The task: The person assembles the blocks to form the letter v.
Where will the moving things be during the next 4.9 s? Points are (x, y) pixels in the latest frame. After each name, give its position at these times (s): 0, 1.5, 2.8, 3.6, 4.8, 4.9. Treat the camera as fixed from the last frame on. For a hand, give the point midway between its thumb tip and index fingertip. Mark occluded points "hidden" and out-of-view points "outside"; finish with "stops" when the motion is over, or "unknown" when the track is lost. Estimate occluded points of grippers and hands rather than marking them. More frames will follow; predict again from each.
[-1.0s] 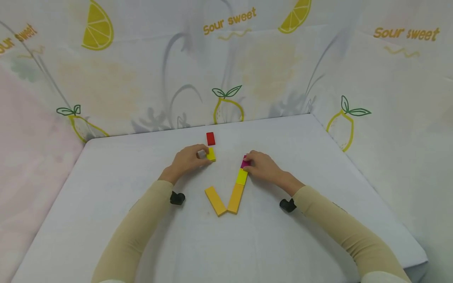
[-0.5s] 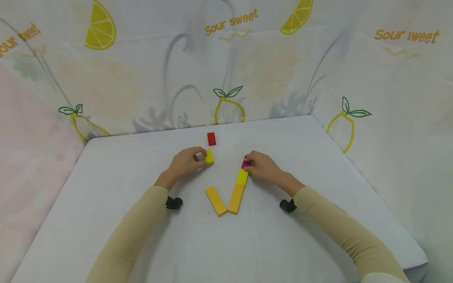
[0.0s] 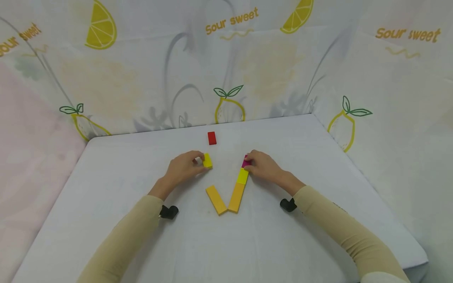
small yellow block: (207, 161) (208, 176) (207, 179) stops
left hand: (201, 165) (202, 181) stops

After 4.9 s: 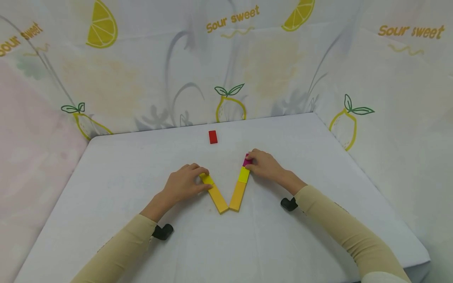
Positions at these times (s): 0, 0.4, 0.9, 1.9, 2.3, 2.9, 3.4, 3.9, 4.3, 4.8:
left hand: (205, 182) (204, 176) (199, 159) (201, 145) (203, 140) (209, 137) (211, 138) (210, 139) (209, 141) (205, 146)

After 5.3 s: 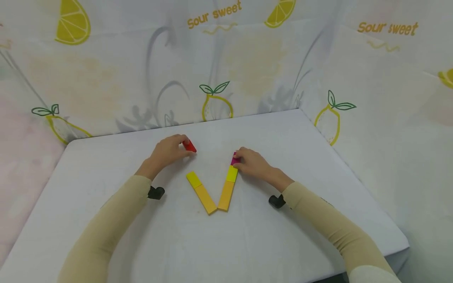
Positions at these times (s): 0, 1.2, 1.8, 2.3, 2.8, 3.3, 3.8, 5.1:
small red block: (190, 146) (183, 162) (183, 164) (185, 165) stops
left hand: (186, 151) (181, 167) (181, 167) (180, 166) (181, 167) (182, 168) (183, 167) (185, 171)

